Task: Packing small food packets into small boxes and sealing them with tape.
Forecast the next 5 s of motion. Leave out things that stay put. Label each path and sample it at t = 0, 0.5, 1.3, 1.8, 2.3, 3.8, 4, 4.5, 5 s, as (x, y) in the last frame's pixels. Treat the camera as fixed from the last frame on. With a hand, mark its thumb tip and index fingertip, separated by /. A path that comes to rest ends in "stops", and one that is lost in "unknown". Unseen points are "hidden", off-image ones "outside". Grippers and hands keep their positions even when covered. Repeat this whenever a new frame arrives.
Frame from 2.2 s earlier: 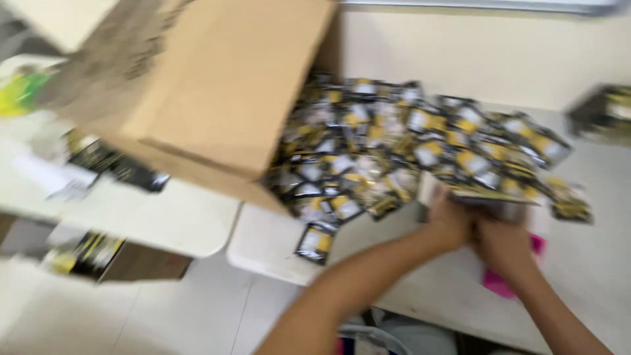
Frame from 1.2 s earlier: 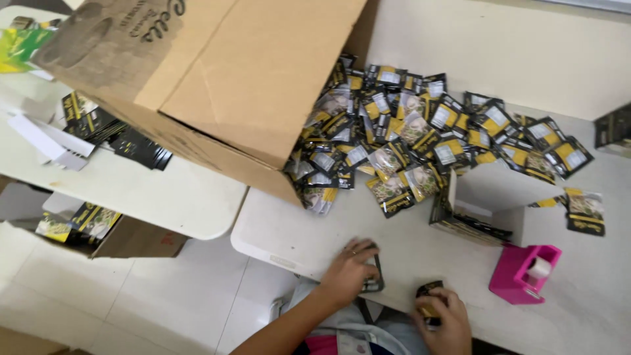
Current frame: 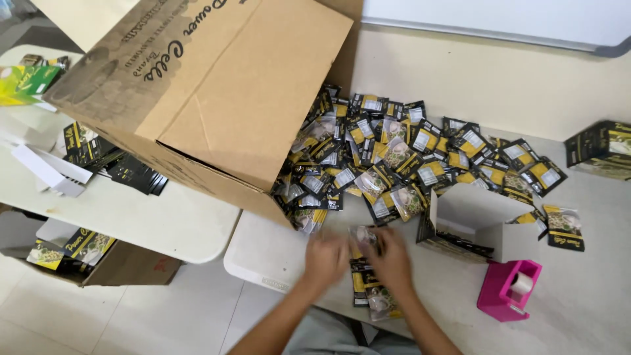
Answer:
small black and yellow Power Cells box: (465, 232) (465, 232) (465, 232) (465, 232) (465, 232) (481, 228) (476, 230) (472, 227) (486, 221)
stack of black and yellow food packets: (375, 292) (375, 292) (383, 280) (396, 278) (396, 278) (492, 223) (488, 233) hidden hidden
left hand: (352, 249)/(359, 250) (359, 230)/(360, 220) (370, 267)/(358, 240) (376, 279)/(368, 247) (384, 281)/(378, 246) (467, 219)/(474, 208) (462, 222)/(460, 224) (442, 258)/(454, 235) (473, 229)/(481, 218)
right hand: (362, 244)/(371, 230) (315, 306)/(307, 279) (381, 313)/(384, 273) (400, 292)/(410, 256) (391, 288)/(402, 256) (489, 235)/(499, 222) (478, 241)/(486, 229) (465, 266)/(464, 212) (468, 249)/(471, 223)

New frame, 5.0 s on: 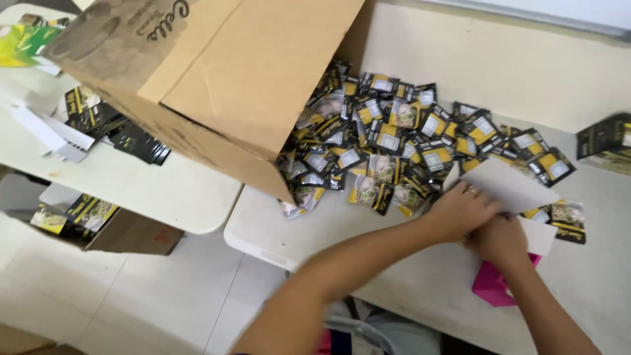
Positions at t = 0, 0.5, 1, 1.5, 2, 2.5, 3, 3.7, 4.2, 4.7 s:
small black and yellow Power Cells box: (483, 215) (467, 214) (467, 214) (467, 214) (467, 214) (467, 214) (467, 214) (467, 214) (467, 214) (488, 215)
stack of black and yellow food packets: hidden (404, 197) (404, 269) (402, 282) (482, 292) (428, 265) (432, 259) (427, 268) (436, 265) (493, 214)
left hand: (470, 223)/(478, 212) (361, 246)/(355, 227) (355, 199)/(325, 172) (363, 217)/(357, 188) (417, 292)/(422, 273) (370, 239)/(371, 211) (386, 228)/(382, 197) (407, 269)/(411, 225) (408, 258)/(423, 244) (471, 200)/(479, 198)
right hand: (462, 242)/(468, 217) (376, 217)/(394, 196) (369, 308)/(395, 274) (396, 301)/(405, 280) (478, 308)/(495, 292) (397, 292)/(416, 260) (386, 307)/(383, 281) (424, 279)/(455, 246) (444, 275)/(452, 256) (490, 223)/(505, 204)

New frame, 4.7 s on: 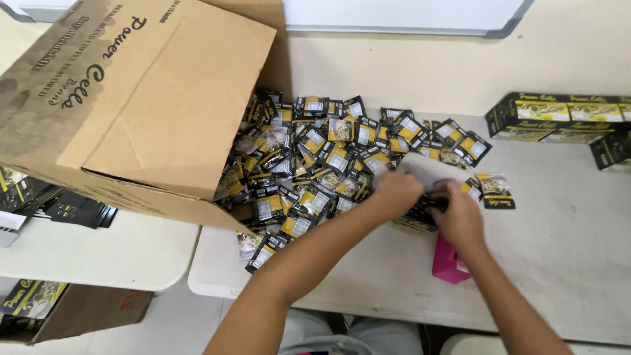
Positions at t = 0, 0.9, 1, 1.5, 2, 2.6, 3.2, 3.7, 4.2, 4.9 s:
small black and yellow Power Cells box: (426, 202) (411, 201) (411, 201) (411, 201) (411, 201) (420, 194) (403, 216) (408, 217) (416, 213) (381, 244)
small bunch of black and yellow food packets: hidden (349, 250) (357, 269) (366, 277) (414, 161) hidden hidden hidden hidden hidden
black and yellow food packet: hidden hidden hidden hidden hidden hidden (285, 261) (307, 282) (419, 210) hidden
black and yellow food packet: (265, 254) (265, 254) (265, 254) (265, 254) (265, 254) (265, 254) (265, 254) (260, 258) (292, 242) (292, 242)
left hand: (411, 191)/(418, 188) (329, 232)/(325, 209) (333, 231)/(331, 210) (365, 259)/(358, 238) (413, 170)/(415, 161) (410, 202)/(406, 198) (361, 262)/(354, 231) (263, 306)/(259, 259) (356, 240)/(362, 210) (375, 238)/(372, 213)
right hand: (429, 209)/(437, 189) (341, 266)/(350, 242) (346, 286)/(358, 260) (363, 315)/(379, 273) (433, 222)/(431, 215) (424, 202)/(421, 183) (418, 231)/(418, 203) (303, 316)/(296, 265) (407, 231)/(416, 205) (399, 253)/(435, 223)

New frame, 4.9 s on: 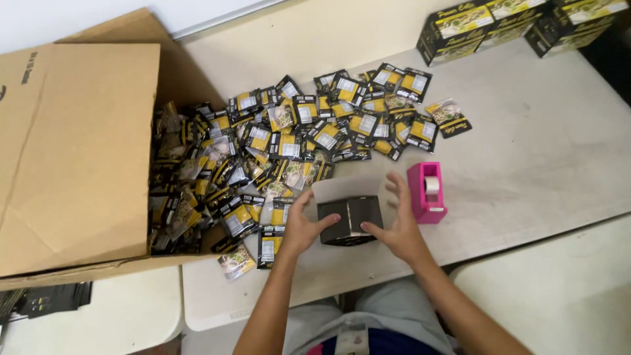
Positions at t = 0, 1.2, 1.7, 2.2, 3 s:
strip of clear tape: hidden hidden (434, 198) (404, 240) (348, 231)
left hand: (340, 216)/(329, 192) (345, 250)/(344, 220) (420, 221)/(429, 171) (376, 250)/(392, 178) (336, 237)/(343, 210)
right hand: (366, 222)/(391, 181) (411, 222)/(408, 209) (440, 200)/(438, 199) (418, 244)/(413, 239) (352, 235)/(380, 196)

